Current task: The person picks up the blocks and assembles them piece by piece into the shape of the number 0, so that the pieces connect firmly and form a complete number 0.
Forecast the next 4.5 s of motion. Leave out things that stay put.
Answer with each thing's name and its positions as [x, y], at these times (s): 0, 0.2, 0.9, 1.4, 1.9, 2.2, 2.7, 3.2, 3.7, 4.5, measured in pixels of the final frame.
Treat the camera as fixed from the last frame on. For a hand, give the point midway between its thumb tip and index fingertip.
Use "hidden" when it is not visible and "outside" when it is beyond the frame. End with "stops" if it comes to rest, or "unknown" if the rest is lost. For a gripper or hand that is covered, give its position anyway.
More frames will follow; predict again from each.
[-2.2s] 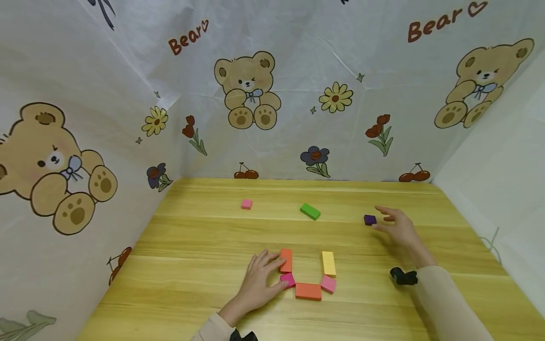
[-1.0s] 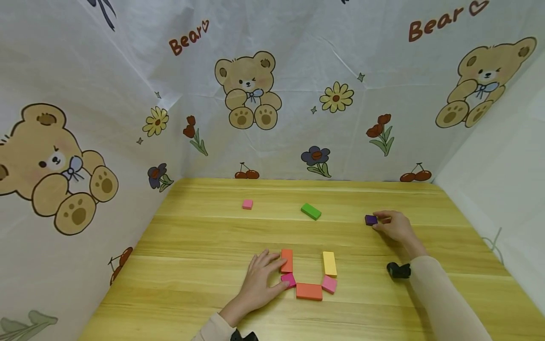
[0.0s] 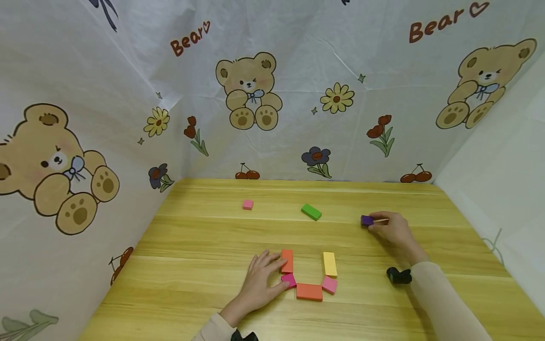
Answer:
small purple square block: [367, 221] [360, 222] [333, 232] [327, 238] [325, 242] stops
right hand: [374, 222] [367, 221] [340, 232] [334, 237] [332, 242] [332, 243] [331, 244] [331, 244] [334, 239] [331, 256]

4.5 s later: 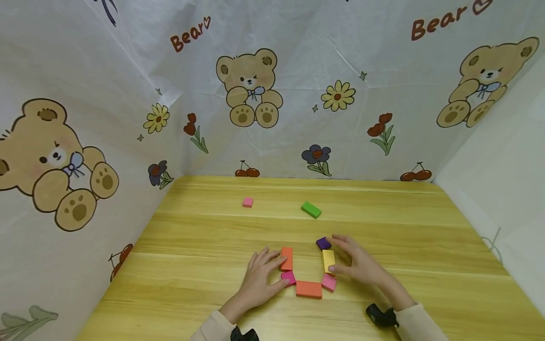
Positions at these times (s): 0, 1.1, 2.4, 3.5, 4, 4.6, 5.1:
small pink square block: [248, 203] [248, 203] [248, 203] [249, 202] [251, 206] [266, 212] [286, 230]

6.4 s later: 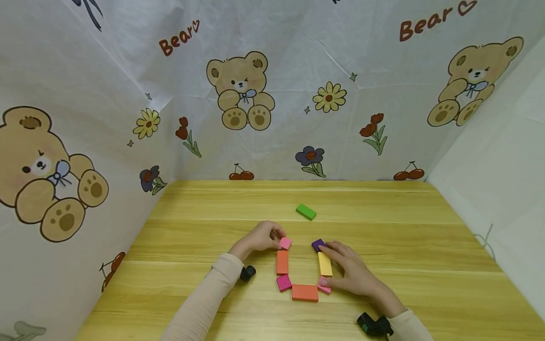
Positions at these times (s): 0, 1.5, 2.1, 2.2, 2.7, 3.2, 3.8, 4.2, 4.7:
left hand: [287, 244] [283, 236] [287, 246] [288, 250] [289, 262] unknown

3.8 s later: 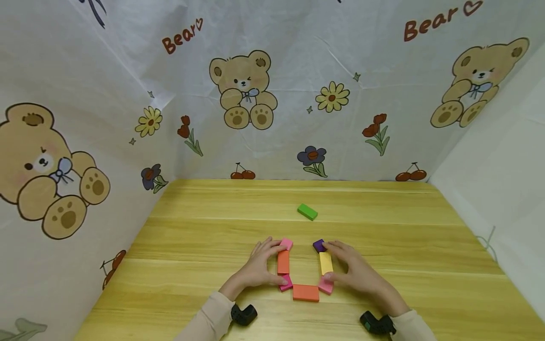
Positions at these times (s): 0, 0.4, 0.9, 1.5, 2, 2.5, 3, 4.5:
green rectangular block: [307, 212] [307, 212] [307, 212] [308, 211] [308, 212] [310, 215] [311, 225] [302, 236]
right hand: [327, 259] [330, 229] [320, 208] [315, 213] [316, 215] [319, 217] [321, 226] [310, 237]

